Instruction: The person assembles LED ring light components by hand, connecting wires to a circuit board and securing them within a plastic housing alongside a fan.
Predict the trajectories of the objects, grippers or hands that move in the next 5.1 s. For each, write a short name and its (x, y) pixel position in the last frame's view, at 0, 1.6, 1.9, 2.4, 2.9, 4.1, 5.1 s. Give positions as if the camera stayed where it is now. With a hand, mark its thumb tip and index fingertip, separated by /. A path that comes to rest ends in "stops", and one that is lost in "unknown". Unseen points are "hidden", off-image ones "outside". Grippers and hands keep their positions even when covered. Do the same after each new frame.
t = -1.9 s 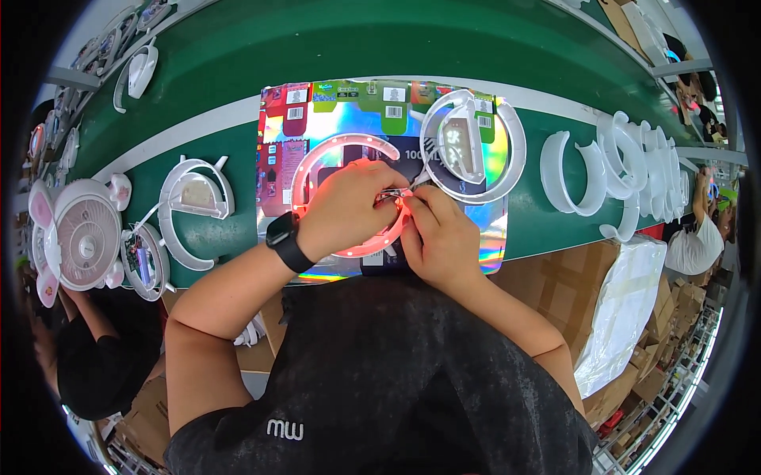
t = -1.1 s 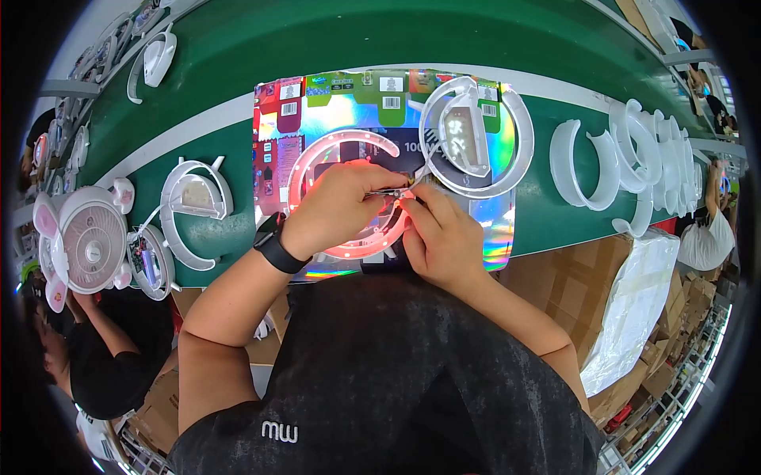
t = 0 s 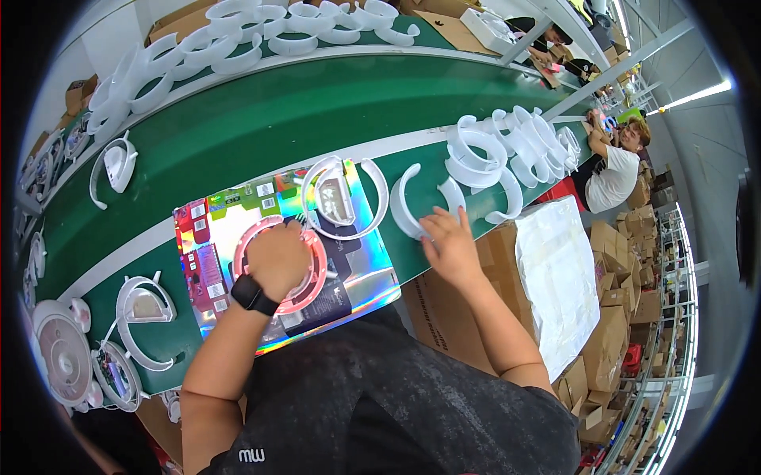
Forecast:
red-lit LED ring housing with battery: (281, 264) (269, 282) (297, 301) (294, 291) (285, 309) (369, 105) (369, 105)
translucent C-shaped diffuser cover: (426, 204) (249, 295) (313, 331) (306, 324) (280, 334) (352, 119) (352, 119)
white ring housing with battery and circuit board: hidden (187, 130) (187, 130) (187, 130) (187, 130) (281, 84) (188, 208)
left hand: (298, 243)/(293, 239) (244, 238)/(247, 243) (290, 251)/(290, 247) (282, 261)/(281, 242) (290, 257)/(283, 225) (300, 264)/(294, 245) (222, 210)/(137, 202)
right hand: (429, 241)/(427, 221) (328, 312)/(309, 293) (338, 265)/(335, 252) (342, 270)/(337, 250) (312, 330)/(294, 284) (297, 85)/(293, 87) (267, 135)/(256, 151)

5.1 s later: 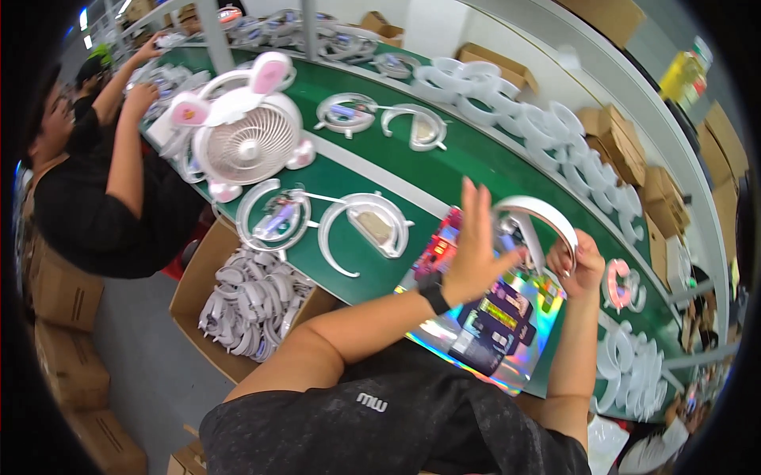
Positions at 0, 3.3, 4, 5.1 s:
white ring housing with battery and circuit board: (535, 237) hidden (102, 186) (129, 224)
white C-shaped housing with unlit display: hidden (269, 221) (230, 268) (196, 304)
right hand: (583, 247)/(566, 245) (450, 254)/(454, 218) (501, 275)/(507, 257) unknown

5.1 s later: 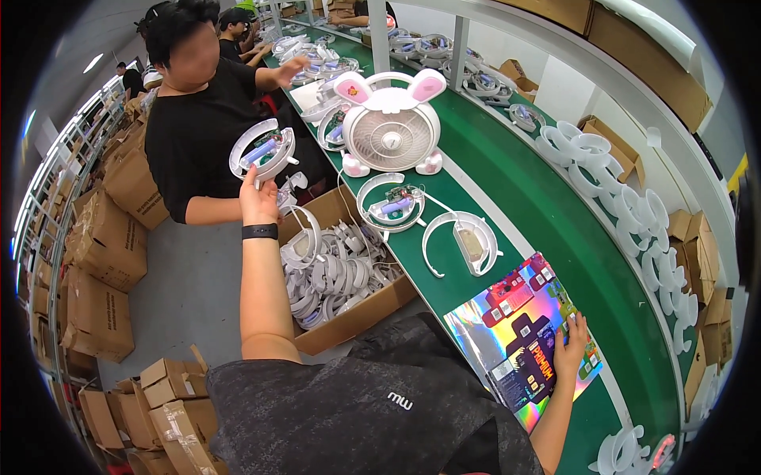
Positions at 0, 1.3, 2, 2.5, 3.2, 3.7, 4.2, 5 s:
white ring housing with battery and circuit board: (263, 152) (312, 164) (402, 212) (405, 207) (404, 210) (402, 203) (485, 249) (523, 351)
white C-shaped housing with unlit display: (302, 233) (510, 247) (510, 247) (510, 247) (476, 244) (467, 246) (546, 309) (575, 370)
left hand: (252, 164)/(256, 164) (391, 221)/(402, 202) (398, 238)/(392, 222) (417, 245)/(410, 232) (403, 249)/(399, 238) (398, 241)/(393, 227) (461, 304)/(461, 292) (503, 367)/(514, 352)

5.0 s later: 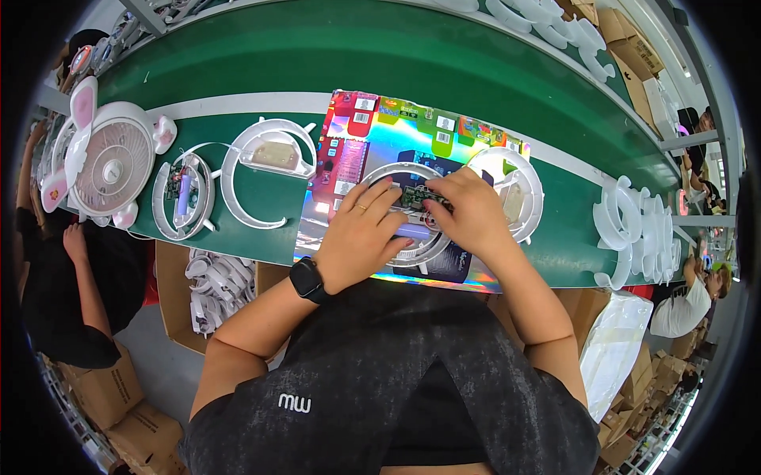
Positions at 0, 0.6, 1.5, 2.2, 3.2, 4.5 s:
right hand: (434, 202)/(434, 186) (443, 228)/(443, 222) (442, 232)/(438, 223) (439, 230)/(436, 222) (444, 230)/(440, 223) (445, 230)/(438, 221)

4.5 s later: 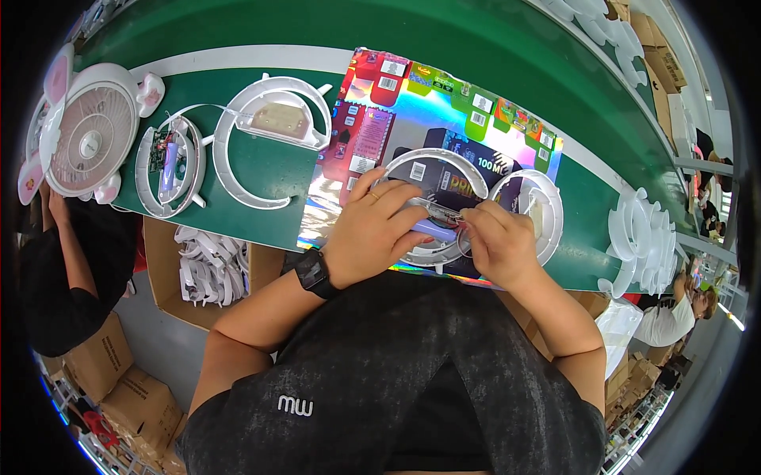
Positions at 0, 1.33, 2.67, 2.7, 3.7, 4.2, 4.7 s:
white ring housing with battery and circuit board: (433, 208) (434, 207) (416, 205) (416, 205) (416, 207) stops
left hand: (422, 240)/(422, 215) (422, 240)/(422, 215) (439, 219)/(440, 208) (439, 219)/(439, 210) (424, 224)/(433, 223) (430, 220)/(429, 218) (432, 224)/(431, 223)
right hand: (470, 224)/(465, 214) (466, 222)/(460, 208) (444, 264)/(448, 246) (445, 264)/(448, 245) (431, 268)/(445, 247) stops

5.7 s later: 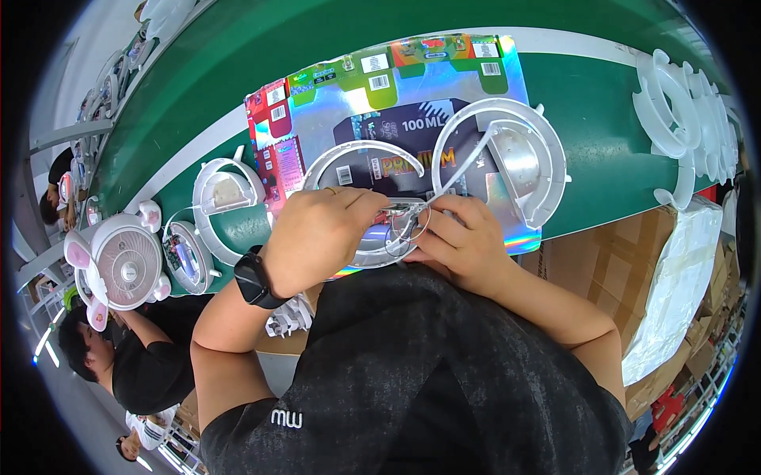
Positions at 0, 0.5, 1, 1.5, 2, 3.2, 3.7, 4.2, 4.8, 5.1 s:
white ring housing with battery and circuit board: (366, 204) (364, 207) (364, 207) (363, 209) (366, 205) (356, 216) stops
left hand: (367, 221)/(378, 204) (364, 224)/(370, 208) (364, 229)/(365, 220) (364, 234)/(363, 226) (387, 212)/(390, 197) (365, 217)/(364, 210) (370, 211)/(358, 210) (376, 204)/(367, 198) (374, 206)/(369, 202) (378, 212)/(367, 210)
right hand: (413, 258)/(415, 235) (412, 258)/(416, 238) (414, 259)/(416, 240) (413, 259)/(414, 240) (415, 262)/(419, 244) (393, 270)/(410, 236) stops

